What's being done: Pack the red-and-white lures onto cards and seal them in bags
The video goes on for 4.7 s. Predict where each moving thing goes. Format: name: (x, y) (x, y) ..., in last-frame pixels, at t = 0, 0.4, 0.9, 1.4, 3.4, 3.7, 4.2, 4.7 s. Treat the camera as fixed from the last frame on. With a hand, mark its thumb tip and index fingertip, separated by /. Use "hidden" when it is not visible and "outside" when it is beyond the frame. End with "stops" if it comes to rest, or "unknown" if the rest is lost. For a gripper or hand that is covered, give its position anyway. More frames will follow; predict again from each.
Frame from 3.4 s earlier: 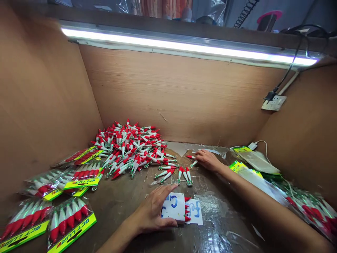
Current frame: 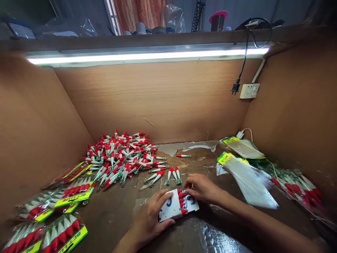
white folded card sleeve with blue lettering: (176, 204) (176, 206) (175, 207) (174, 210) hidden (187, 214) (187, 214) (194, 219)
clear plastic bag with yellow header: (246, 179) (246, 179) (246, 179) (246, 179) (164, 209) (160, 212) (157, 200) (158, 202)
row of red-and-white lures: (182, 204) (184, 206) (182, 207) (180, 212) hidden (199, 217) (199, 217) (192, 210)
left hand: (171, 222)/(173, 195) (170, 222)/(174, 196) (169, 222)/(173, 196) (171, 224)/(174, 198) (170, 186)/(181, 191) (176, 193)/(174, 200) (164, 182)/(165, 187) (164, 186)/(162, 192)
right hand: (187, 191)/(185, 189) (188, 200)/(187, 196) (185, 196)/(185, 196) (185, 200)/(184, 199) (179, 220)/(174, 219) (182, 201)/(180, 181) (184, 188)/(181, 181) (213, 237)/(188, 228)

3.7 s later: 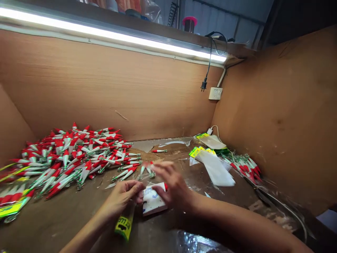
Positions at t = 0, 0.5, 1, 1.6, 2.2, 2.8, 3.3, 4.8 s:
white folded card sleeve with blue lettering: (155, 198) (155, 198) (164, 205) (184, 187) (170, 196) (169, 204) (168, 206) (168, 200)
clear plastic bag with yellow header: (128, 209) (124, 198) (125, 201) (129, 216) (128, 226) (137, 220) (127, 234) (113, 225)
row of red-and-white lures: (166, 188) (166, 188) (161, 193) (175, 184) (162, 198) (160, 206) (158, 210) (158, 202)
left hand: (147, 184)/(145, 193) (134, 174)/(135, 182) (134, 180)/(132, 189) (143, 194)/(137, 203) (145, 200)/(143, 206) (149, 206)/(159, 189) (144, 198)/(148, 204) (143, 193)/(134, 197)
right hand: (152, 190)/(151, 170) (155, 178)/(154, 173) (183, 221)/(158, 219) (194, 199)/(187, 173) (189, 203)/(172, 176) (191, 211)/(169, 184) (190, 213)/(169, 187) (190, 209)/(168, 184)

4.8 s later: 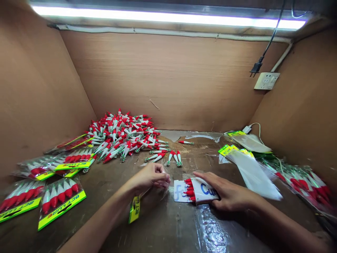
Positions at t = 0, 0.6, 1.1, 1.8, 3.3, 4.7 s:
white folded card sleeve with blue lettering: (197, 190) (207, 178) (212, 185) (204, 186) (201, 183) (198, 190)
clear plastic bag with yellow header: (149, 196) (159, 192) (158, 184) (156, 185) (152, 187) (155, 185)
row of red-and-white lures: (190, 190) (200, 177) (205, 184) (196, 186) (192, 181) (187, 188)
left hand: (174, 177)/(165, 178) (180, 180)/(179, 182) (153, 156)/(153, 155) (184, 189)/(190, 184) (176, 181)/(177, 171) (179, 188)/(181, 190)
right hand: (218, 205)/(196, 174) (226, 192)/(207, 160) (234, 200)/(210, 165) (223, 202)/(203, 168) (217, 197)/(200, 166) (213, 206)/(196, 173)

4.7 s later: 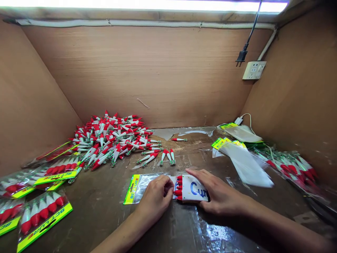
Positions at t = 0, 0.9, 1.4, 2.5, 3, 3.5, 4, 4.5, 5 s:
white folded card sleeve with blue lettering: (191, 188) (186, 188) (186, 188) (186, 187) (178, 185) (165, 154) (159, 156) (168, 159) (173, 161)
clear plastic bag with yellow header: (146, 189) (150, 182) (149, 183) (155, 179) (146, 188) (158, 191) (153, 196) (165, 202) (169, 201)
row of red-and-white lures: (179, 188) (177, 187) (177, 186) (174, 188) hidden hidden hidden hidden (169, 174)
left hand: (172, 189)/(175, 190) (173, 191)/(178, 194) (172, 186)/(174, 189) (178, 199)/(182, 174) (182, 204)/(185, 172) (181, 173)/(179, 154) (172, 182)/(172, 162) (156, 158)/(174, 156) (170, 184)/(175, 158)
right hand: (206, 203)/(188, 171) (197, 203)/(180, 175) (197, 204)/(182, 173) (195, 208)/(184, 180) (186, 204)/(168, 170) (155, 175)/(147, 120) (154, 172)/(156, 126) (161, 158)/(163, 137) (166, 154)/(168, 141)

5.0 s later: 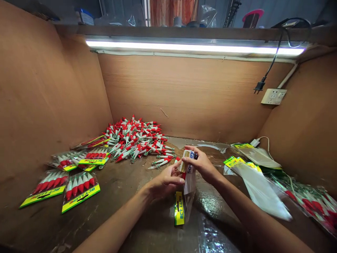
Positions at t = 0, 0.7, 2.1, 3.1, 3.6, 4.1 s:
clear plastic bag with yellow header: (184, 197) (183, 206) (176, 204) (176, 190) (180, 187) (180, 198)
row of red-and-white lures: (184, 176) (185, 178) (182, 179) (178, 173) (176, 170) (175, 172)
left hand: (185, 183)/(190, 163) (194, 194)/(196, 176) (192, 194)/(191, 180) (179, 177)/(198, 168) (180, 179)/(195, 167) (185, 182)/(195, 178)
right hand: (183, 158)/(185, 147) (187, 157)/(186, 152) (183, 163)/(185, 149) (189, 167)/(184, 149) (190, 161)/(188, 140) (190, 156)/(188, 150)

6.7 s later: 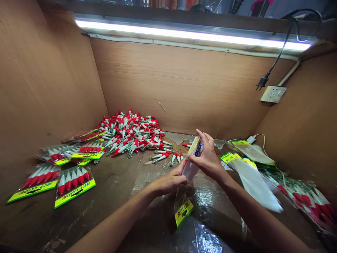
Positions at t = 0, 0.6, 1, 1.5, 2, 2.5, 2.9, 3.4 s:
white folded card sleeve with blue lettering: (193, 155) (184, 163) (179, 166) (196, 153) (216, 170) (238, 166) stops
clear plastic bag with yellow header: (184, 197) (184, 193) (181, 192) (179, 190) (177, 189) (186, 172) (182, 171) (179, 170)
row of red-and-white lures: (184, 167) (183, 169) (183, 170) (182, 173) (176, 181) (186, 168) (183, 166) (178, 163)
left hand: (187, 183)/(192, 156) (196, 183)/(193, 170) (195, 186)/(194, 166) (195, 186)/(191, 149) (174, 170)/(181, 148) (191, 169)/(191, 169) (189, 164)/(187, 167) (186, 164)/(184, 163)
right hand: (190, 154)/(197, 130) (181, 168)/(181, 147) (182, 171)/(181, 153) (193, 152)/(213, 119) (191, 152)/(190, 147) (192, 145)/(192, 150) (192, 144)/(193, 148) (185, 159)/(186, 158)

